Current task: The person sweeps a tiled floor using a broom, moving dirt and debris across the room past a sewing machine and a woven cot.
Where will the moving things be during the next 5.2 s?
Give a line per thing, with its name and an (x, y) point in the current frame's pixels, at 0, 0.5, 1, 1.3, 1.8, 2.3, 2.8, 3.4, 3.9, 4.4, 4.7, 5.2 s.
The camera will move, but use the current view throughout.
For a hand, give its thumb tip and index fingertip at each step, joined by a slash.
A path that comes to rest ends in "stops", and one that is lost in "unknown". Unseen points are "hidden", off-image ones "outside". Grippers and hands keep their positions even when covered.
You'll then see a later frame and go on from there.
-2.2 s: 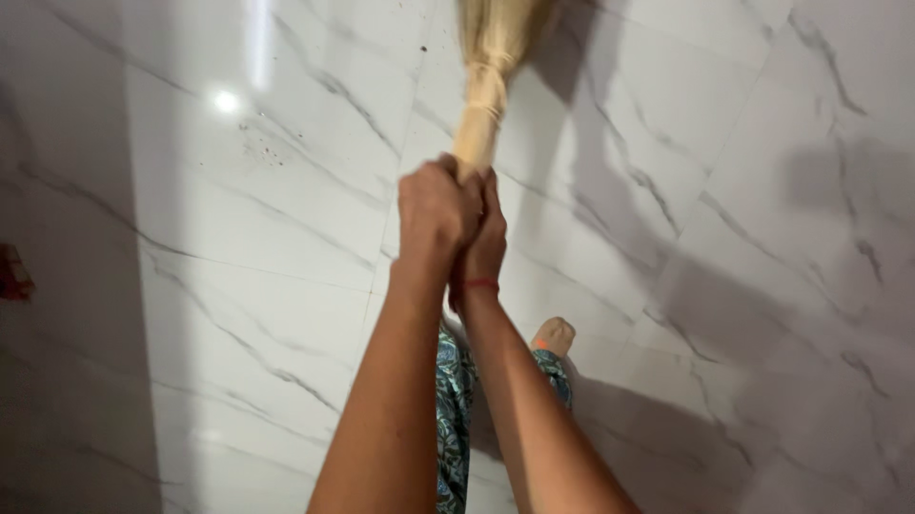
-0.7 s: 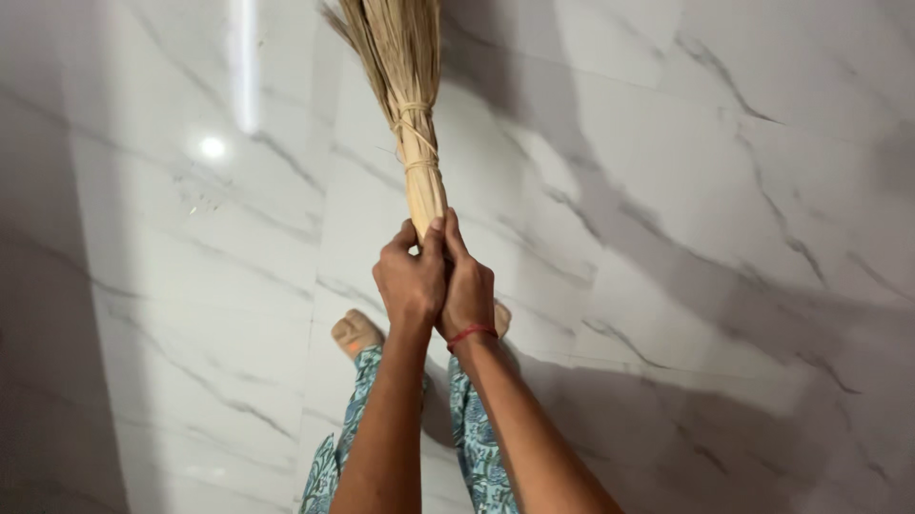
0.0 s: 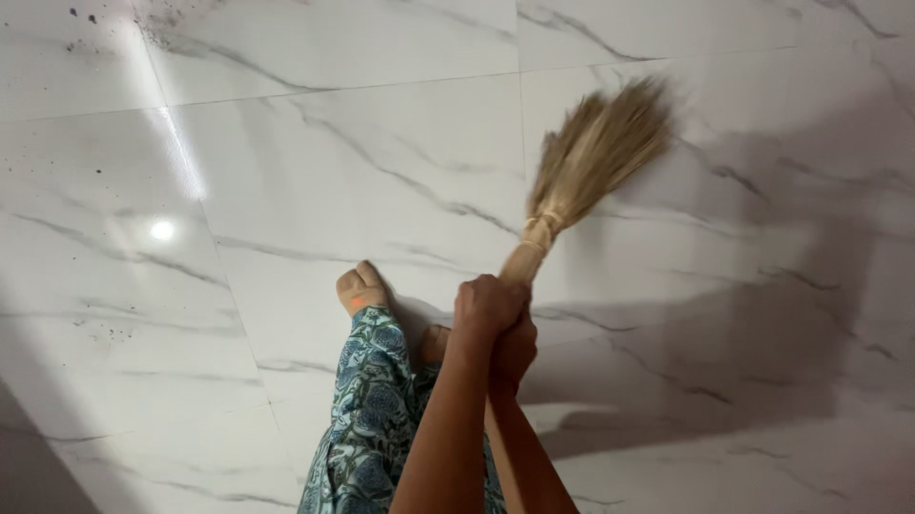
straw hand broom: (565, 197) (267, 85) (570, 29) (541, 45) outside outside outside outside outside outside outside outside
left hand: (526, 282)/(501, 293) (337, 171)/(341, 213) (524, 145)/(505, 171) (515, 149)/(491, 179) (430, 38)/(421, 87) (502, 75)/(492, 107) outside outside outside outside outside outside
right hand: (486, 295)/(509, 282) (332, 193)/(340, 181) (512, 169)/(507, 156) (498, 160)/(502, 161) (441, 66)/(444, 35) (483, 116)/(486, 126) outside outside outside outside outside outside

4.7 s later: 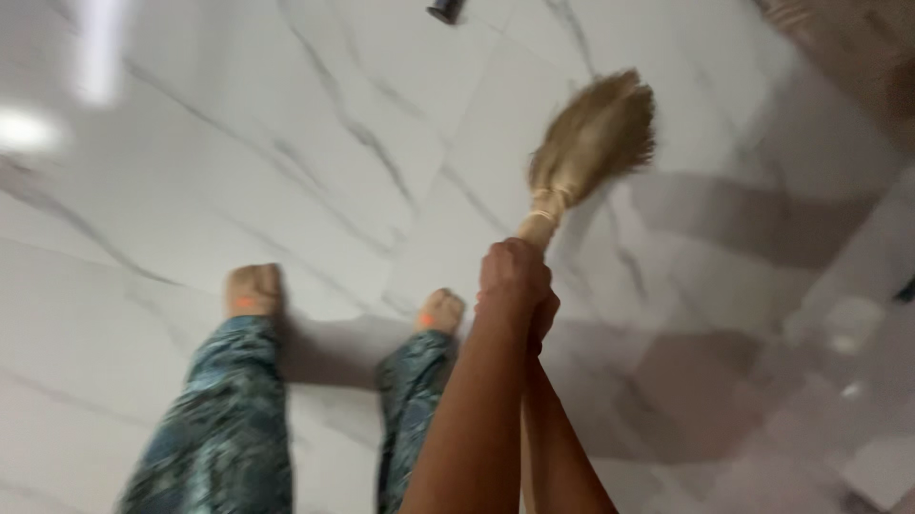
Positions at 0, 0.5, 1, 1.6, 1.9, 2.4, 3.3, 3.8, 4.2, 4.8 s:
straw hand broom: (568, 174) (589, 63) (479, 184) (294, 135) (389, 116) outside outside outside outside outside
left hand: (542, 284)/(527, 277) (626, 120)/(608, 146) (508, 266)/(499, 287) (368, 279)/(373, 293) (427, 206)/(422, 222) (300, 156)/(307, 186) (388, 43)/(382, 68) outside (357, 11)/(343, 39) (226, 39)/(251, 82)
right hand: (558, 263)/(560, 257) (617, 126)/(602, 137) (509, 272)/(494, 286) (365, 290)/(351, 298) (398, 213)/(394, 229) (271, 155)/(288, 155) (371, 53)/(384, 58) outside (327, 30)/(340, 14) (195, 26)/(222, 57)

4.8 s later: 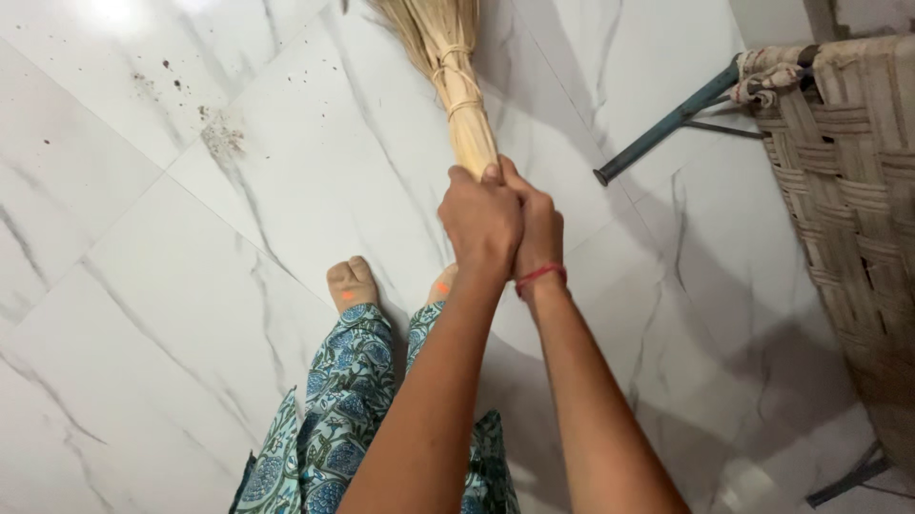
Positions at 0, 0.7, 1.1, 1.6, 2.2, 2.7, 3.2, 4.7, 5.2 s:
straw hand broom: (450, 57) (691, 286) (635, 324) (522, 348) (534, 350) (377, 281) (429, 317) (663, 479) (469, 390)
left hand: (495, 163)/(482, 187) (646, 396)/(622, 381) (649, 377)/(639, 389) (533, 406)/(529, 409) (538, 419)/(521, 418) (422, 353)/(411, 353) (422, 393)/(413, 389) outside/(596, 506) (450, 448)/(437, 449)
right hand: (496, 164)/(481, 169) (652, 426)/(645, 403) (649, 403)/(649, 401) (541, 450)/(540, 433) (537, 439)/(522, 430) (425, 368)/(416, 348) (416, 393)/(419, 389) outside (459, 472)/(436, 472)

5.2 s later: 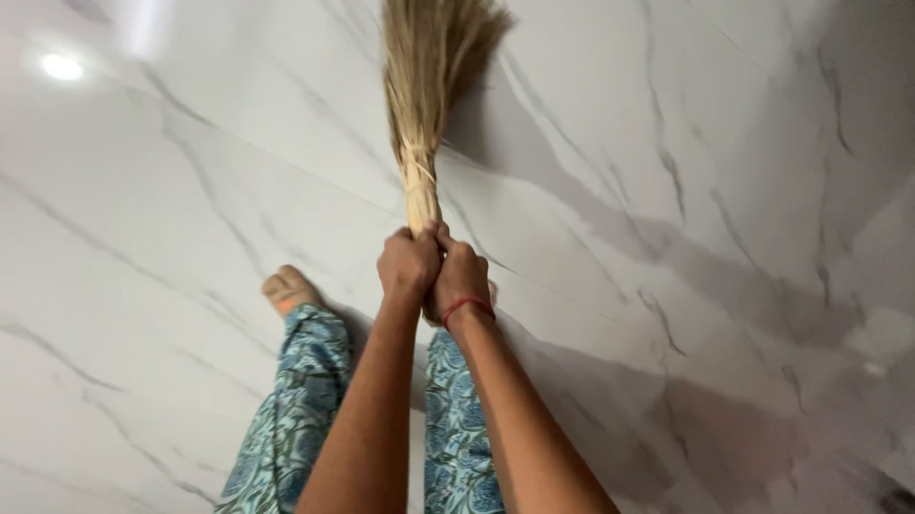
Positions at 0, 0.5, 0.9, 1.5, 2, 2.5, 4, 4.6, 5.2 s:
straw hand broom: (419, 131) (402, 106) (307, 138) (350, 43) (658, 162) (544, 85) outside outside outside
left hand: (431, 223)/(425, 243) (396, 233)/(386, 241) (321, 250)/(319, 262) (353, 195)/(339, 191) (598, 259)/(576, 251) (548, 167)/(527, 180) (230, 114)/(232, 125) outside outside
right hand: (437, 223)/(422, 251) (411, 245)/(392, 246) (333, 245)/(319, 267) (368, 206)/(341, 195) (615, 273)/(585, 256) (555, 163)/(526, 185) (197, 123)/(226, 132) outside outside

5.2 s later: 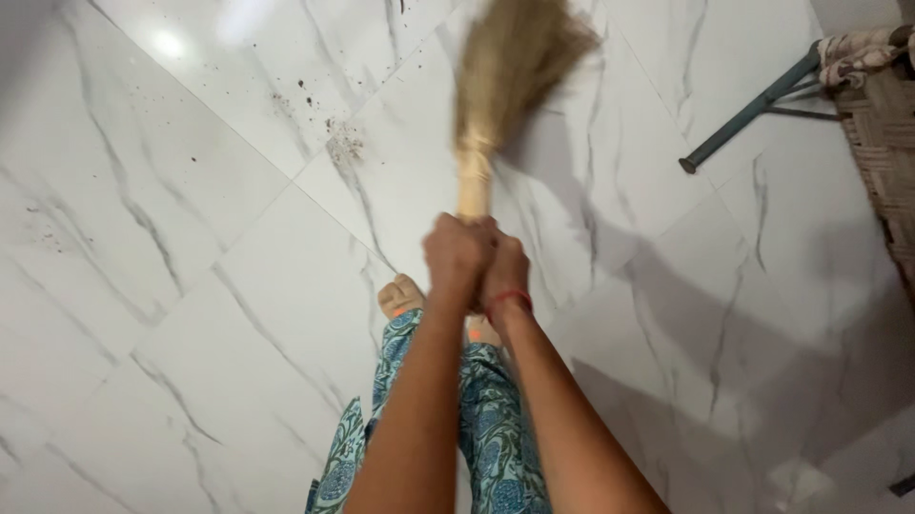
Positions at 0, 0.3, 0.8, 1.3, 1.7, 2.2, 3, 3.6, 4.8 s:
straw hand broom: (486, 121) (477, 42) (573, 56) outside (746, 37) outside outside outside hidden
left hand: (486, 219)/(462, 230) (484, 172)/(460, 184) (547, 151)/(521, 177) (616, 78)/(590, 99) (717, 168)/(692, 150) (623, 8)/(604, 43) (499, 2)/(492, 45) (453, 95)/(440, 118) outside/(433, 11)
right hand: (484, 217)/(471, 232) (494, 169)/(479, 163) (528, 168)/(519, 183) (623, 93)/(619, 83) (672, 92)/(664, 121) (628, 11)/(606, 31) outside/(491, 39) (454, 110)/(445, 124) outside/(483, 21)

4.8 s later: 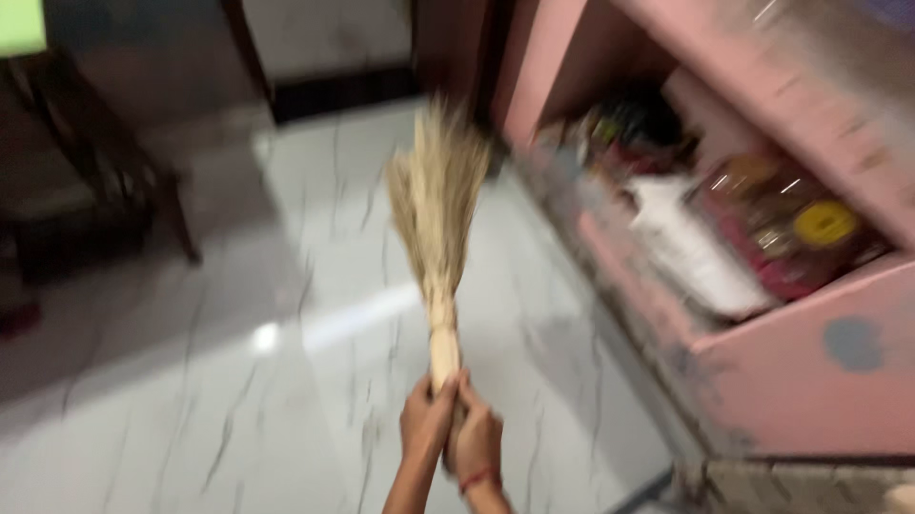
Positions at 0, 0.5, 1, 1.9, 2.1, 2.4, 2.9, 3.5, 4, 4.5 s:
straw hand broom: (439, 278) (442, 271) (401, 264) (283, 219) (290, 142) (323, 236) (236, 347) outside outside outside
left hand: (454, 373)/(445, 377) (482, 378)/(480, 384) (433, 387)/(434, 396) (336, 310)/(361, 332) (344, 321)/(367, 348) (364, 395)/(386, 413) (317, 485)/(339, 491) outside outside outside
right hand: (460, 379)/(454, 382) (463, 410)/(461, 401) (403, 433)/(405, 418) (240, 376)/(291, 337) (276, 399)/(328, 350) (311, 503)/(350, 446) outside outside outside outside

